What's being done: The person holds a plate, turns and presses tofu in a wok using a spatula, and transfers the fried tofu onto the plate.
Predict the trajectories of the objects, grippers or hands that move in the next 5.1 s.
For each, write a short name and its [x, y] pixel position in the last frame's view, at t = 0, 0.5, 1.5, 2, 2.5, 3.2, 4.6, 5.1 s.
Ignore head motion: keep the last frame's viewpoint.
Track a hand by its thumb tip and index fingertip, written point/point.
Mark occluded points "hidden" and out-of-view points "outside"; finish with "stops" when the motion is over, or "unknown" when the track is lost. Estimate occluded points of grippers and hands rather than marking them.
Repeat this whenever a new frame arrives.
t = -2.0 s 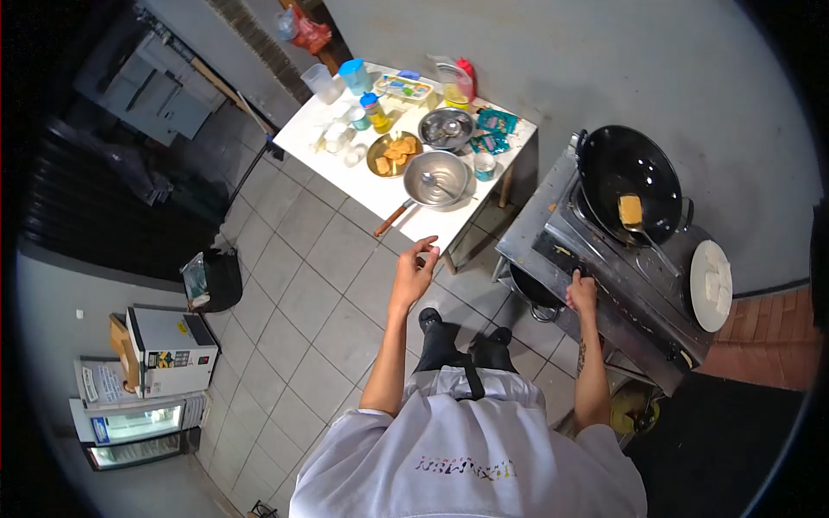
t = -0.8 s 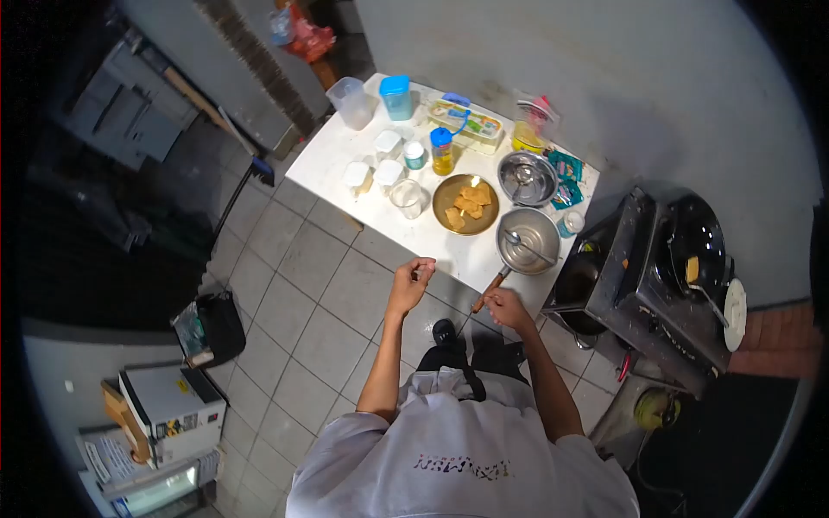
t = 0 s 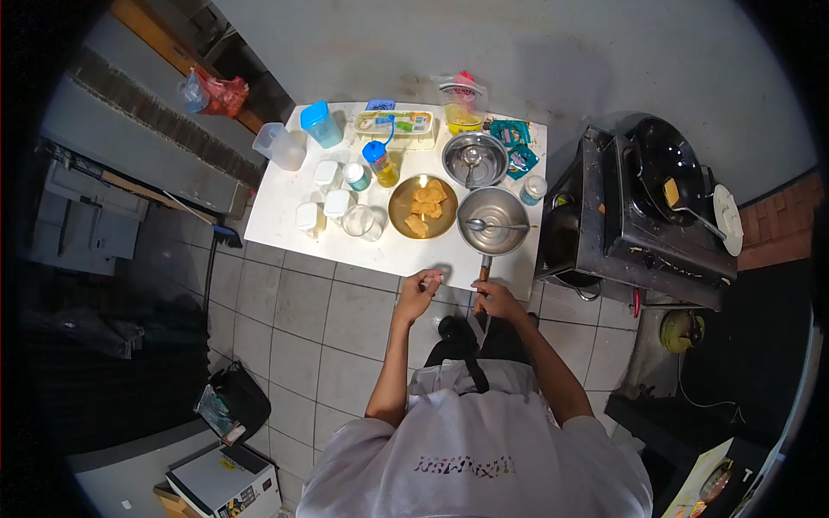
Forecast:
gold plate of fried tofu: [422, 207] [422, 207] [422, 207] [423, 207] [418, 211] [462, 236] [650, 235] [647, 236]
left hand: [442, 278]/[442, 276] [437, 280]/[438, 277] [421, 258]/[417, 253] [409, 232]/[402, 236] [400, 236]/[392, 234] [424, 260]/[420, 254] [633, 232]/[629, 229] [630, 238]/[625, 232]
right hand: [478, 296]/[472, 282] [475, 285]/[473, 269] [496, 275]/[492, 273] [548, 290]/[541, 288] [538, 279]/[532, 279] [540, 277]/[531, 277] [714, 234]/[712, 232] [717, 226]/[712, 220]

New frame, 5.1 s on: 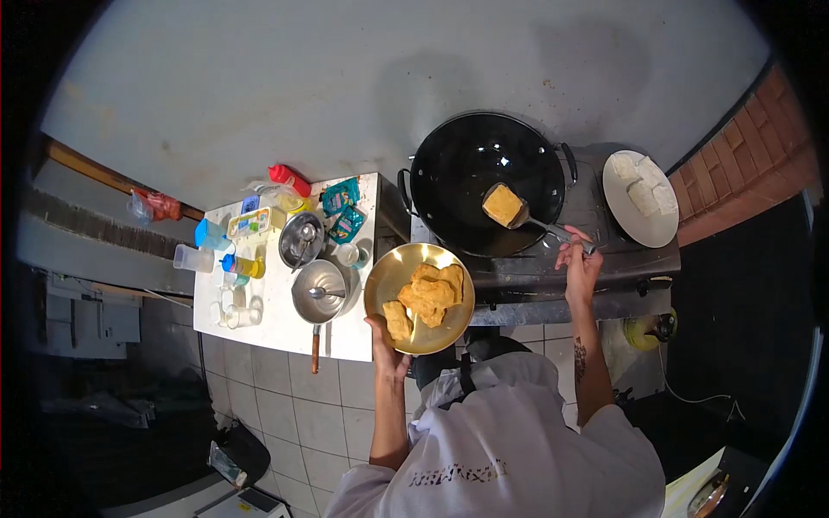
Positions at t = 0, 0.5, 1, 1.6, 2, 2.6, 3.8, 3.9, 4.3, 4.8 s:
gold plate of fried tofu: [418, 298] [414, 301] [420, 302] [433, 310] stops
slotted metal spatula: [541, 225] [522, 233] [525, 241] [525, 243] [525, 246] [524, 247] [522, 248] [522, 247] stops
square piece of fried tofu: [503, 205] [484, 220] stops
left hand: [365, 318]/[391, 299] [362, 323]/[391, 304] [371, 322]/[396, 304] [378, 330]/[404, 309] stops
right hand: [576, 235]/[568, 228] [555, 252]/[546, 240] [557, 270]/[553, 254] [555, 275]/[550, 260] [555, 281]/[551, 265] [554, 283]/[550, 265] [550, 277]/[545, 259] [550, 277]/[546, 260] [547, 276]/[544, 259] [549, 269]/[544, 252]

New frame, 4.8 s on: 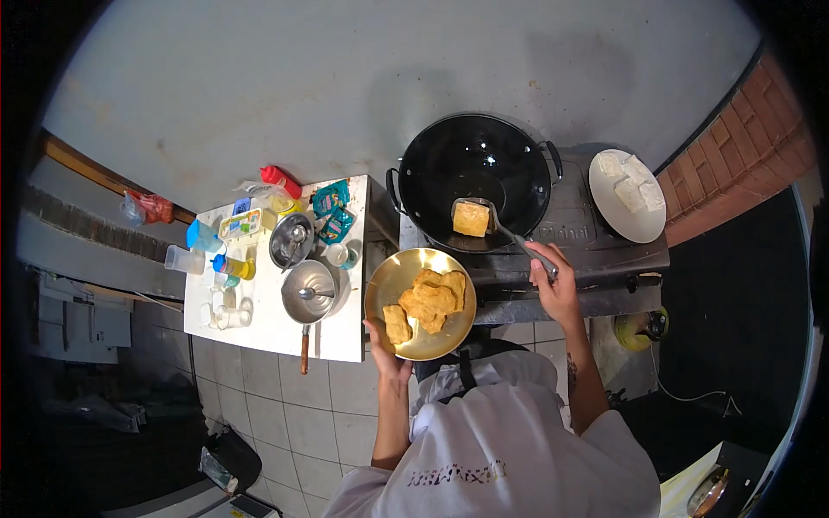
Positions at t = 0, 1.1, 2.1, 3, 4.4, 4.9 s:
right hand: [536, 260]/[530, 244] [537, 263]/[533, 247] [539, 257]/[535, 242] [534, 251]/[529, 238] [539, 245]/[534, 235] [543, 240]/[538, 232]

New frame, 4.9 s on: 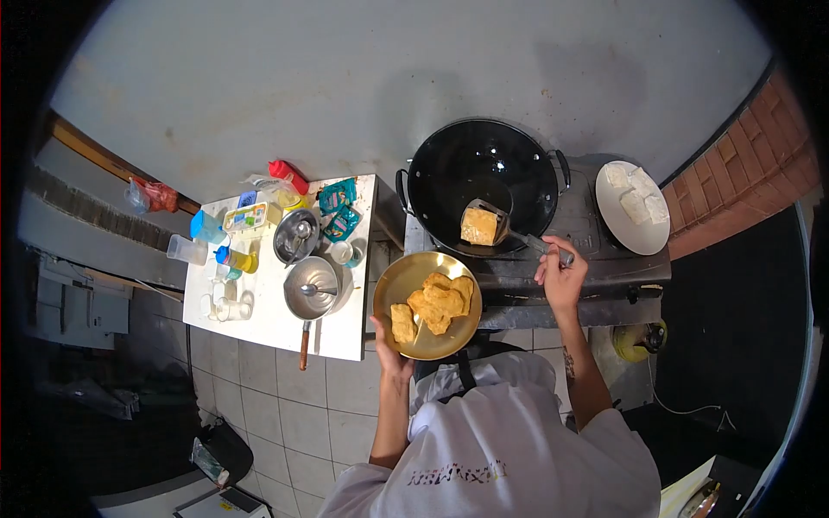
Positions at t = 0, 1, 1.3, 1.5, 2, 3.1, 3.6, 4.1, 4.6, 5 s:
slotted metal spatula: [517, 236] [507, 224] [502, 221] [504, 221] [508, 225] [504, 224] [511, 226] [515, 228] [517, 230] [521, 232]
square piece of fried tofu: [479, 227] [464, 219] [459, 221] [460, 222] [462, 226] [465, 221] [471, 224] stops
right hand: [550, 248]/[544, 240] [546, 221]/[537, 219] [544, 212]/[535, 212] [545, 212]/[537, 211] [550, 215]/[542, 214] [534, 228]/[528, 225] [547, 236]/[539, 232] [552, 240]/[543, 236] [557, 240]/[548, 237] [563, 238]/[554, 236]

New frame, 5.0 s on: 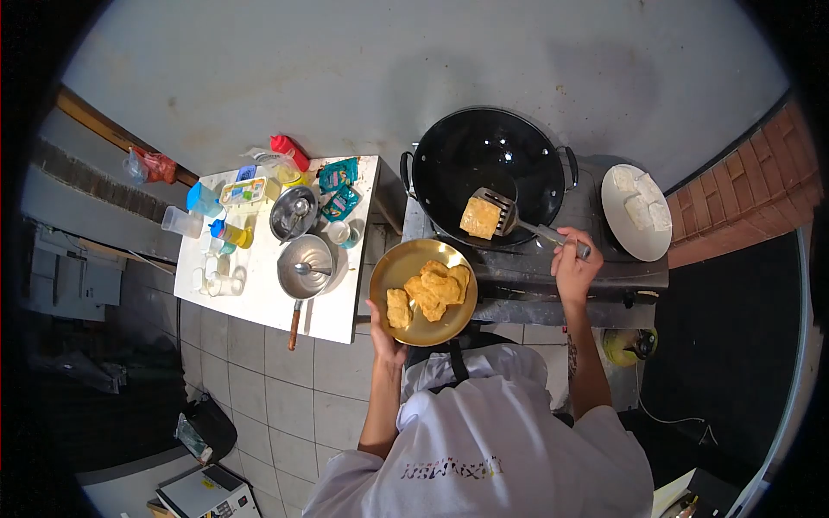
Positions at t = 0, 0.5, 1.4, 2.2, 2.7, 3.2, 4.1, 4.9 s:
gold plate of fried tofu: [424, 293] [422, 294] [420, 295] [426, 295] [427, 297] [421, 298] [408, 293] [406, 304]
slotted metal spatula: [526, 225] [531, 216] [515, 234] [511, 238] [519, 232] [529, 208] [518, 200] [508, 206]
square piece of fried tofu: [479, 218] [489, 201] [481, 216] [477, 220] [467, 225] [488, 196] [469, 196] [463, 201]
left hand: [367, 299]/[394, 285] [365, 300]/[393, 286] [365, 301]/[393, 288] [371, 299]/[397, 287] [373, 300]/[400, 288] [366, 302]/[396, 288] [358, 303]/[387, 288] [360, 310]/[387, 301]
right hand: [568, 236]/[559, 233] [564, 231]/[556, 226] [534, 270]/[534, 258] [532, 280]/[531, 266] [549, 254]/[545, 247] [570, 204]/[561, 205] [560, 176]/[551, 188] [546, 165]/[538, 189]

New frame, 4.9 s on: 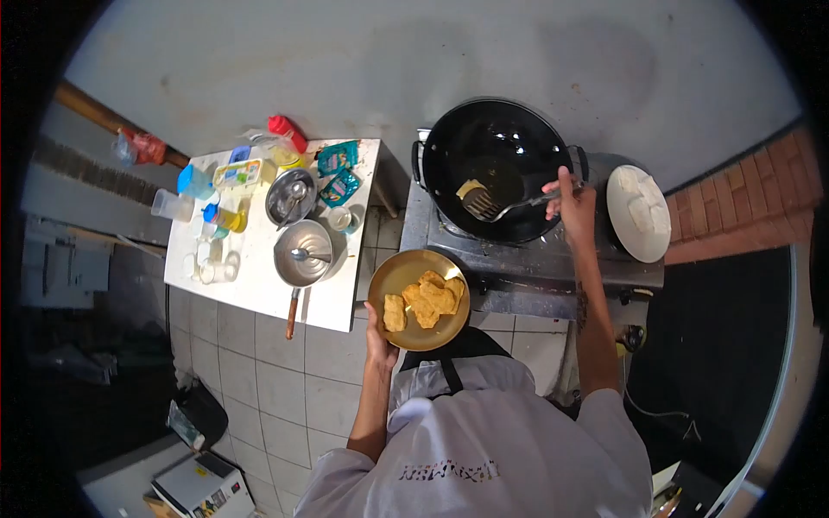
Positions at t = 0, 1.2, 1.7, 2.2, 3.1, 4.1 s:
gold plate of fried tofu: [418, 300] [575, 281] [595, 262] [607, 248] [585, 239] [585, 239]
slotted metal spatula: [522, 203] [611, 190] [631, 191] [622, 189] [549, 190] [526, 204]
square piece of fried tofu: [471, 193] [492, 195] [492, 195] [492, 195] [487, 193] [481, 210]
left hand: [366, 303]/[392, 293] [520, 285]/[533, 278] [550, 272]/[541, 268] [560, 279]/[545, 273] [418, 152]/[410, 148] [420, 158]/[421, 157]
right hand: [564, 167]/[552, 189] [649, 169]/[636, 174] [669, 171]/[655, 176] [661, 169]/[649, 173] [582, 173]/[573, 179] [557, 176]/[555, 191]

